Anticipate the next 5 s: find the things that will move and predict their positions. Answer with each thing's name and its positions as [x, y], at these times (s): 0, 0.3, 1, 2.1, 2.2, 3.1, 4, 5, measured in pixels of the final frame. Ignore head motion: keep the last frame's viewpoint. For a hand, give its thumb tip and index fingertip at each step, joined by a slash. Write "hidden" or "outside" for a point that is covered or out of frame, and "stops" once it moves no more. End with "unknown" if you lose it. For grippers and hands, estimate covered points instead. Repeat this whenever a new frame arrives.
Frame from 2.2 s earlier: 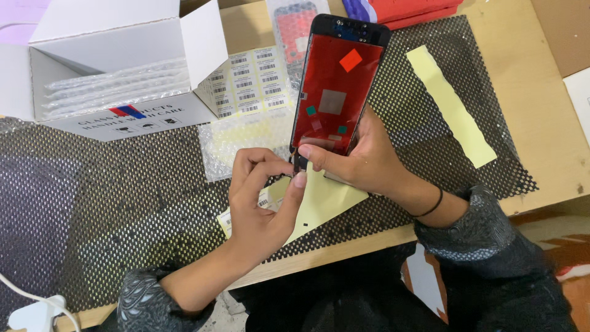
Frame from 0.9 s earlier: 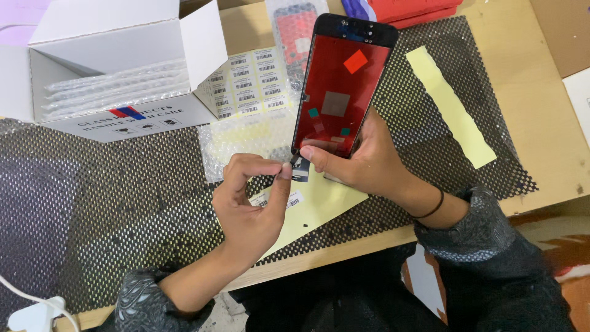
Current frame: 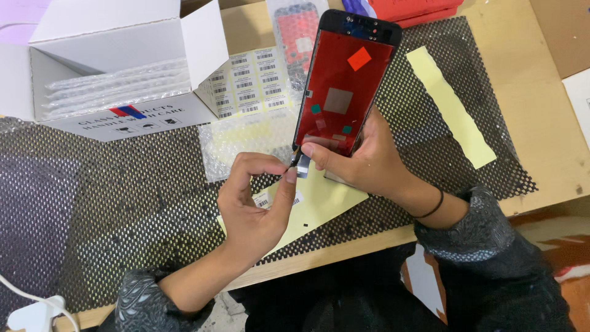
left hand: [293, 170]/[284, 170] [294, 172]/[283, 171] [290, 171]/[282, 176] [290, 171]/[282, 178] [289, 171]/[282, 178] [290, 171]/[278, 172] [297, 173]/[272, 161] [284, 177]/[274, 168]
right hand: [308, 148]/[321, 112] [308, 148]/[321, 113] [308, 148]/[321, 113] [304, 147]/[320, 110] [304, 147]/[321, 108] [303, 147]/[318, 111] [325, 151]/[330, 114] [309, 162]/[326, 108]

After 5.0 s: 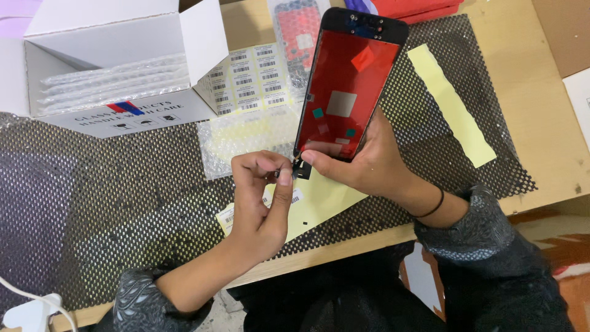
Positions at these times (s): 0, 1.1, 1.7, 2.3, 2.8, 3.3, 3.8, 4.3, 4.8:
phone screen assembly with red backing: [348, 91] [355, 86] [351, 87] [339, 94] [315, 114] [308, 117] [301, 123] [309, 120] [298, 133]
left hand: [285, 174]/[275, 166] [296, 177]/[263, 167] [293, 176]/[266, 163] [296, 182]/[291, 178] [287, 164]/[282, 162] [297, 175]/[276, 146] [285, 165]/[269, 151] [308, 205]/[296, 164] [292, 170]/[273, 148]
right hand: [311, 160]/[327, 104] [317, 157]/[332, 105] [320, 154]/[333, 104] [315, 157]/[320, 114] [304, 183]/[299, 134] [301, 184]/[296, 137] [307, 164]/[291, 135] [320, 169]/[302, 134] [300, 187]/[283, 149]

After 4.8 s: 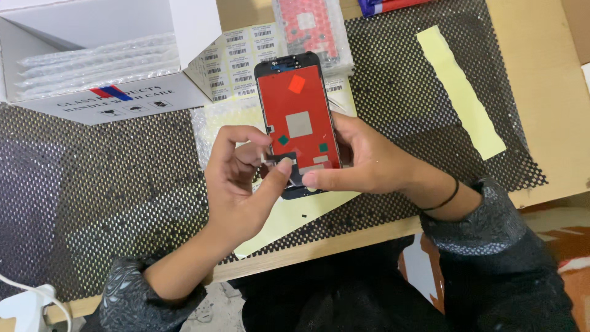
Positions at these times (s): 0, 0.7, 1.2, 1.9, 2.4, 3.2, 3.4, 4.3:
phone screen assembly with red backing: [298, 124] [308, 133] [305, 146] [300, 154] [300, 149] [303, 139] [307, 126] [330, 92]
left hand: [290, 163]/[270, 139] [286, 181]/[291, 189] [289, 189]/[296, 193] [309, 180]/[309, 186] [297, 174]/[299, 181] [313, 176]/[321, 184] [300, 184]/[326, 180] [254, 202]/[225, 164]
right hand: [299, 182]/[282, 141] [317, 171]/[302, 155] [312, 175]/[295, 167] [312, 170]/[301, 176] [327, 152]/[300, 157] [325, 163]/[314, 163] [331, 154]/[310, 152] [329, 146]/[327, 152]

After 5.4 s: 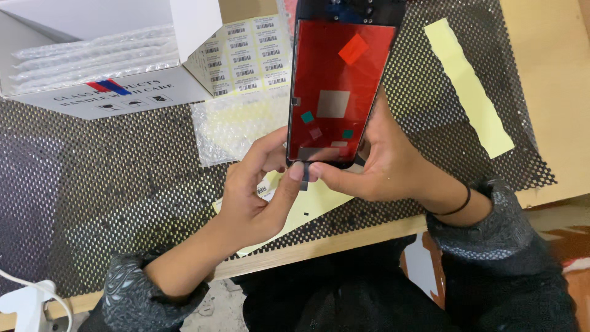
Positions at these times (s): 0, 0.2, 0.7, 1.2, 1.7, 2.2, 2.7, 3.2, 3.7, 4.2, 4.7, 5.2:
phone screen assembly with red backing: [339, 83] [343, 85] [343, 85] [342, 92] [332, 93] [331, 90] [332, 96] [321, 100] [317, 94] [320, 90] [329, 85] [345, 71]
left hand: [298, 169]/[296, 126] [299, 171]/[301, 130] [293, 177]/[295, 131] [296, 168]/[296, 134] [302, 172]/[295, 144] [308, 176]/[296, 140] [302, 171]/[297, 155] [308, 170]/[294, 158] [303, 163]/[289, 153] [290, 161]/[288, 152] [290, 159]/[293, 135] [293, 158]/[271, 119]
right hand: [314, 170]/[326, 99] [312, 170]/[325, 96] [311, 168]/[327, 97] [311, 169]/[320, 108] [325, 166]/[324, 128] [334, 154]/[332, 86] [329, 160]/[334, 89] [317, 161]/[314, 101] [314, 158]/[314, 97] [315, 154]/[321, 79] [321, 149]/[334, 68] [332, 136]/[356, 51]

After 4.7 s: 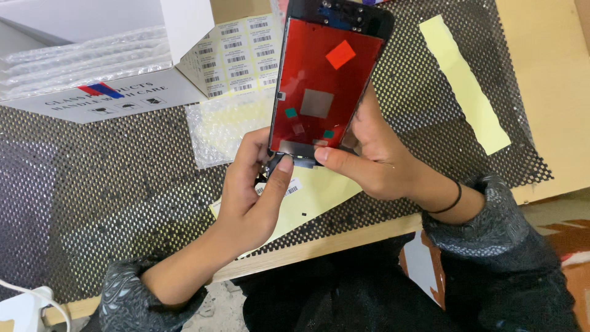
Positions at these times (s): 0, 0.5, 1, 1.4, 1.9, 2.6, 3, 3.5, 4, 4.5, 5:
phone screen assembly with red backing: [324, 85] [341, 71] [349, 65] [350, 64] [329, 75] [310, 98] [315, 95] [311, 102] [320, 97] [316, 95] [310, 101]
left hand: [287, 161]/[290, 136] [290, 159]/[267, 121] [257, 158]/[254, 134] [267, 165]/[251, 139] [297, 168]/[271, 136] [287, 163]/[277, 150] [286, 162]/[284, 143] [281, 159]/[281, 147] [281, 160]/[276, 125] [295, 160]/[282, 149] [285, 149]/[282, 152]
right hand: [318, 150]/[330, 68] [330, 136]/[351, 50] [335, 128]/[370, 38] [334, 130]/[365, 41] [334, 133]/[327, 65] [305, 155]/[306, 89] [310, 155]/[313, 83] [305, 164]/[305, 87] [310, 158]/[320, 68] [307, 158]/[312, 80] [301, 163]/[304, 94]

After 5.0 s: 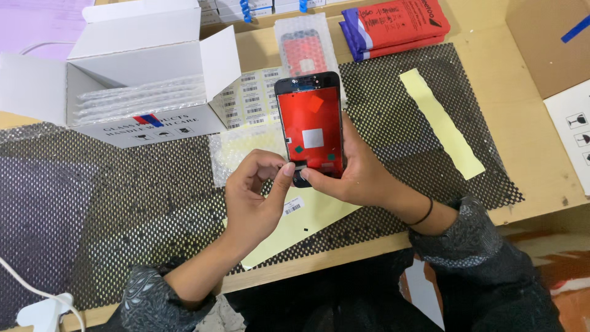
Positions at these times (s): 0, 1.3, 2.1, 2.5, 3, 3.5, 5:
left hand: [291, 166]/[288, 168] [299, 173]/[295, 165] [298, 172]/[298, 158] [296, 172]/[297, 158] stops
right hand: [303, 178]/[306, 124] [312, 182]/[307, 119] [310, 168]/[304, 120] [317, 161]/[305, 128] [317, 134]/[330, 85] [295, 155]/[303, 157] [303, 158]/[300, 159]

